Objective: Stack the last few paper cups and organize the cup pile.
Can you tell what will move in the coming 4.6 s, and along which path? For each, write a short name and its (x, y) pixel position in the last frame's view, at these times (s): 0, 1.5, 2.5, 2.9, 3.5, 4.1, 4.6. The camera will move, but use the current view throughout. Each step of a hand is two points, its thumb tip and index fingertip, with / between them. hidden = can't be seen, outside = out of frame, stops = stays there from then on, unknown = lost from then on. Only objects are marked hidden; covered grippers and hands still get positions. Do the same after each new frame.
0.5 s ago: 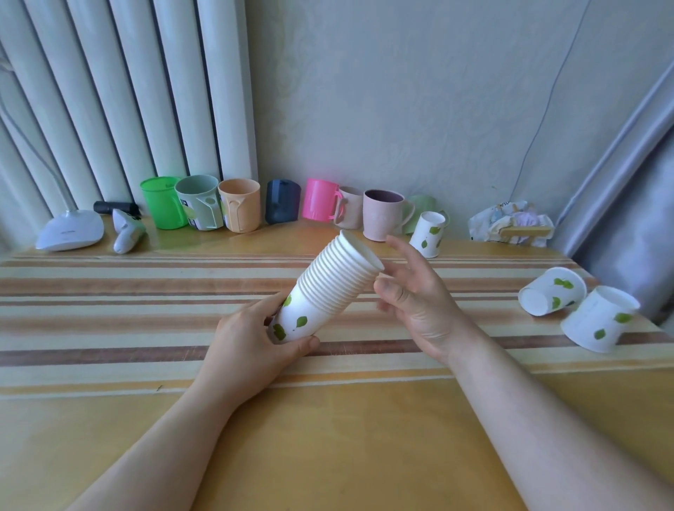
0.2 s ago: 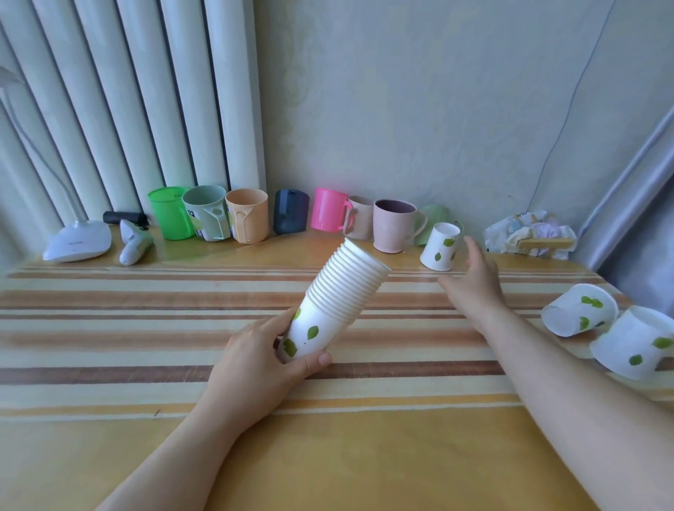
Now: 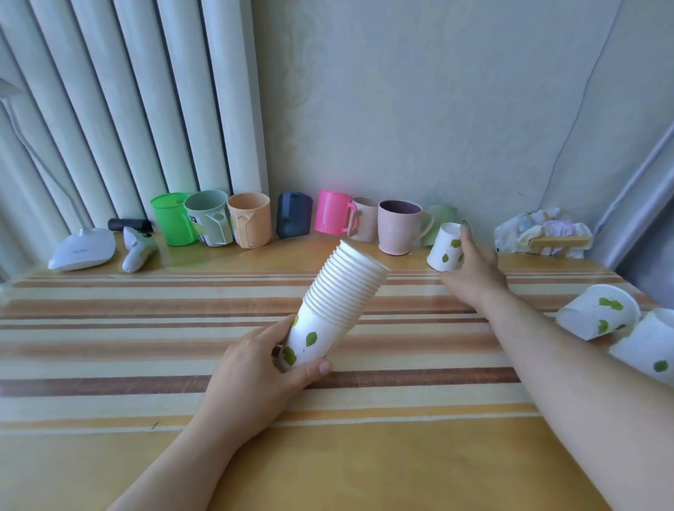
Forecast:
stack of white leaf-print paper cups: (332, 306) (342, 319) (580, 405) (631, 417) (635, 422) (628, 422) (609, 408)
white leaf-print paper cup: (447, 248) (422, 263) hidden hidden hidden hidden hidden
white leaf-print paper cup: hidden outside outside outside outside outside (643, 320)
left hand: (327, 361)/(311, 327) (332, 378)/(318, 327) (585, 507)/(541, 463) outside/(581, 477) outside/(583, 439) (601, 497)/(571, 413) (597, 486)/(562, 415)
right hand: (443, 271)/(462, 225) (395, 299)/(405, 258) (598, 505)/(576, 459) outside outside outside outside

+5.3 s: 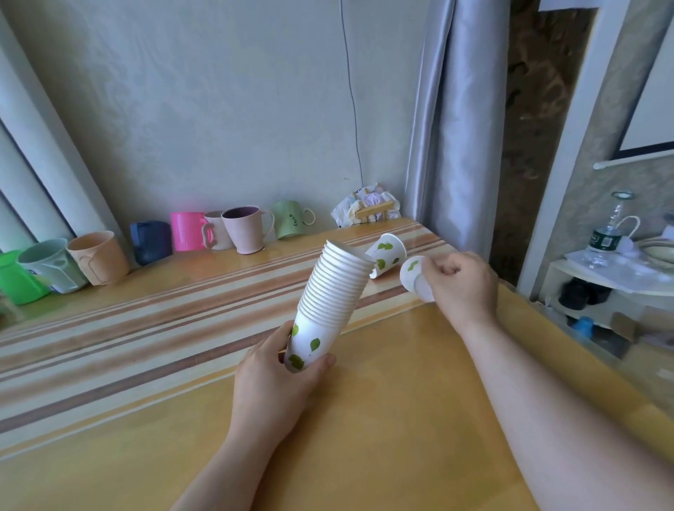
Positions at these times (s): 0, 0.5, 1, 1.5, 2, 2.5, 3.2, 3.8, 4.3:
white leaf-print paper cup: (418, 277) (416, 292) (422, 247) (385, 246) hidden hidden hidden hidden hidden
white leaf-print paper cup: (385, 254) (385, 254) (385, 254) (385, 254) (385, 254) (390, 257) (372, 237) (372, 237) hidden
left hand: (333, 356)/(314, 330) (333, 359)/(317, 331) (329, 358)/(311, 322) (329, 360)/(307, 318) (318, 350)/(297, 316) (318, 349)/(294, 310) (318, 352)/(295, 312) (319, 352)/(297, 313) (320, 353)/(299, 320)
right hand: (431, 266)/(452, 287) (409, 276)/(423, 265) (412, 251)/(427, 234) (374, 272)/(387, 227) (382, 286)/(396, 253) (386, 245)/(397, 267) (374, 231)/(382, 216) (368, 247)/(385, 205) (323, 286)/(335, 248)

